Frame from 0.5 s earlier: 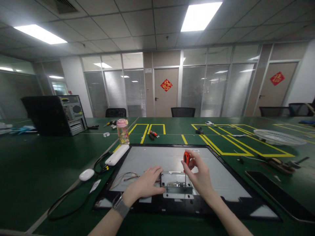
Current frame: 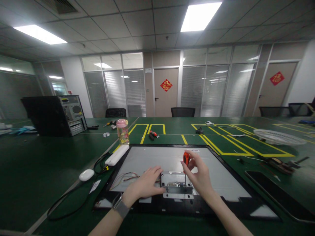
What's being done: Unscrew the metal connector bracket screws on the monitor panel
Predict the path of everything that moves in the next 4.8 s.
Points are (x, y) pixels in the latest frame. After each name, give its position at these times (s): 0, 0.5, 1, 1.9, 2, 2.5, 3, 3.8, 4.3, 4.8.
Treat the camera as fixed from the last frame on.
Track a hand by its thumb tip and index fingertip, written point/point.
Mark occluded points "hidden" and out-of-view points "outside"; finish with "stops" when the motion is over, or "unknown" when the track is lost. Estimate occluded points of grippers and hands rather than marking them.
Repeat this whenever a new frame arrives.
orange and black screwdriver: (186, 165) (186, 165) (187, 165) (187, 171) (187, 170) (192, 171) stops
right hand: (184, 162)/(185, 152) (184, 162)/(184, 153) (184, 161)/(185, 152) (186, 161)/(185, 163) (189, 160)/(183, 157) (196, 158)/(189, 154) (196, 158)/(188, 155) (197, 157)/(190, 156) stops

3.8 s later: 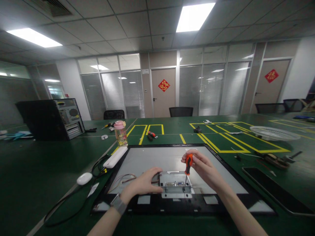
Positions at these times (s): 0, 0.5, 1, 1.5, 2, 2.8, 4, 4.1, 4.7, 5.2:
orange and black screwdriver: (188, 170) (188, 169) (188, 169) (189, 170) (188, 170) (188, 168) (188, 167) (187, 167) (202, 152) (201, 170)
right hand: (194, 156)/(187, 155) (194, 155)/(187, 154) (194, 157)/(188, 155) (193, 158)/(188, 157) (193, 157)/(187, 156) (190, 157)/(185, 152) (184, 164)/(183, 151) (184, 164)/(183, 151) (200, 152)/(198, 146) (206, 177)/(198, 177)

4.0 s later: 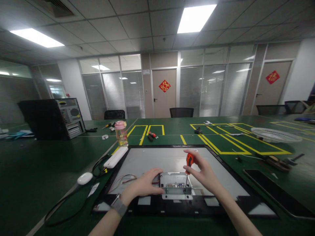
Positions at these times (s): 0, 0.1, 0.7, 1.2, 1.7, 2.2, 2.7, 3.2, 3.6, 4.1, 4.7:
orange and black screwdriver: (188, 168) (188, 168) (203, 153) (201, 172) (204, 168) stops
metal connector bracket: (176, 186) (176, 186) (176, 186) (176, 186) (175, 185) (175, 181) (174, 178) (176, 181) (177, 184) stops
left hand: (162, 194)/(164, 172) (162, 194)/(163, 171) (161, 194)/(163, 172) (161, 193)/(164, 172) (164, 193)/(164, 173) (163, 186)/(164, 170) (162, 182)/(162, 165) (164, 185)/(165, 168) (164, 192)/(166, 170) (163, 193)/(167, 173) (164, 187)/(168, 194)
right hand: (185, 165)/(184, 152) (185, 165)/(184, 151) (200, 154)/(199, 147) (206, 178)/(198, 178) (194, 193)/(184, 174) (192, 185)/(186, 172) (189, 182)/(184, 171) (191, 186)/(185, 171) (194, 190)/(185, 172) (193, 192)/(186, 175) (188, 187)/(180, 173)

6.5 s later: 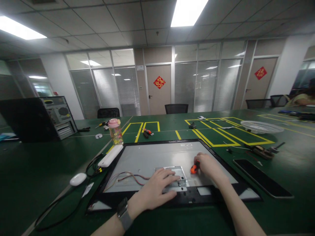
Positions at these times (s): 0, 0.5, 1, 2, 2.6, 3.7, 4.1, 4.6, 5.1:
orange and black screwdriver: (196, 165) (180, 152) (169, 154) (176, 163) (181, 168) (177, 168) (176, 168) stops
left hand: (175, 193)/(182, 179) (169, 162)/(166, 146) (169, 147)/(162, 139) (176, 159)/(173, 147) (185, 168)/(184, 161) (173, 159)/(179, 154) (174, 159)/(178, 156) (174, 159)/(176, 154) (169, 159)/(174, 153)
right hand: (203, 165)/(195, 166) (180, 154)/(176, 154) (177, 160)/(174, 161) (178, 171)/(174, 169) (179, 172)/(175, 173) (177, 171)/(174, 171) stops

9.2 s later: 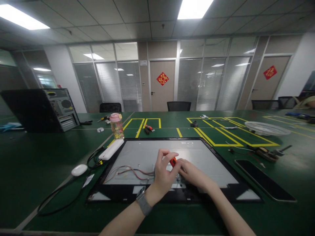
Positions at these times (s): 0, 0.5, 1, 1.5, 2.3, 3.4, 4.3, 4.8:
left hand: (178, 161)/(178, 154) (175, 159)/(177, 153) (175, 158)/(176, 153) (174, 157)/(175, 151) (175, 158)/(177, 153) (170, 157)/(175, 149) (175, 160)/(176, 155) (173, 158)/(175, 154)

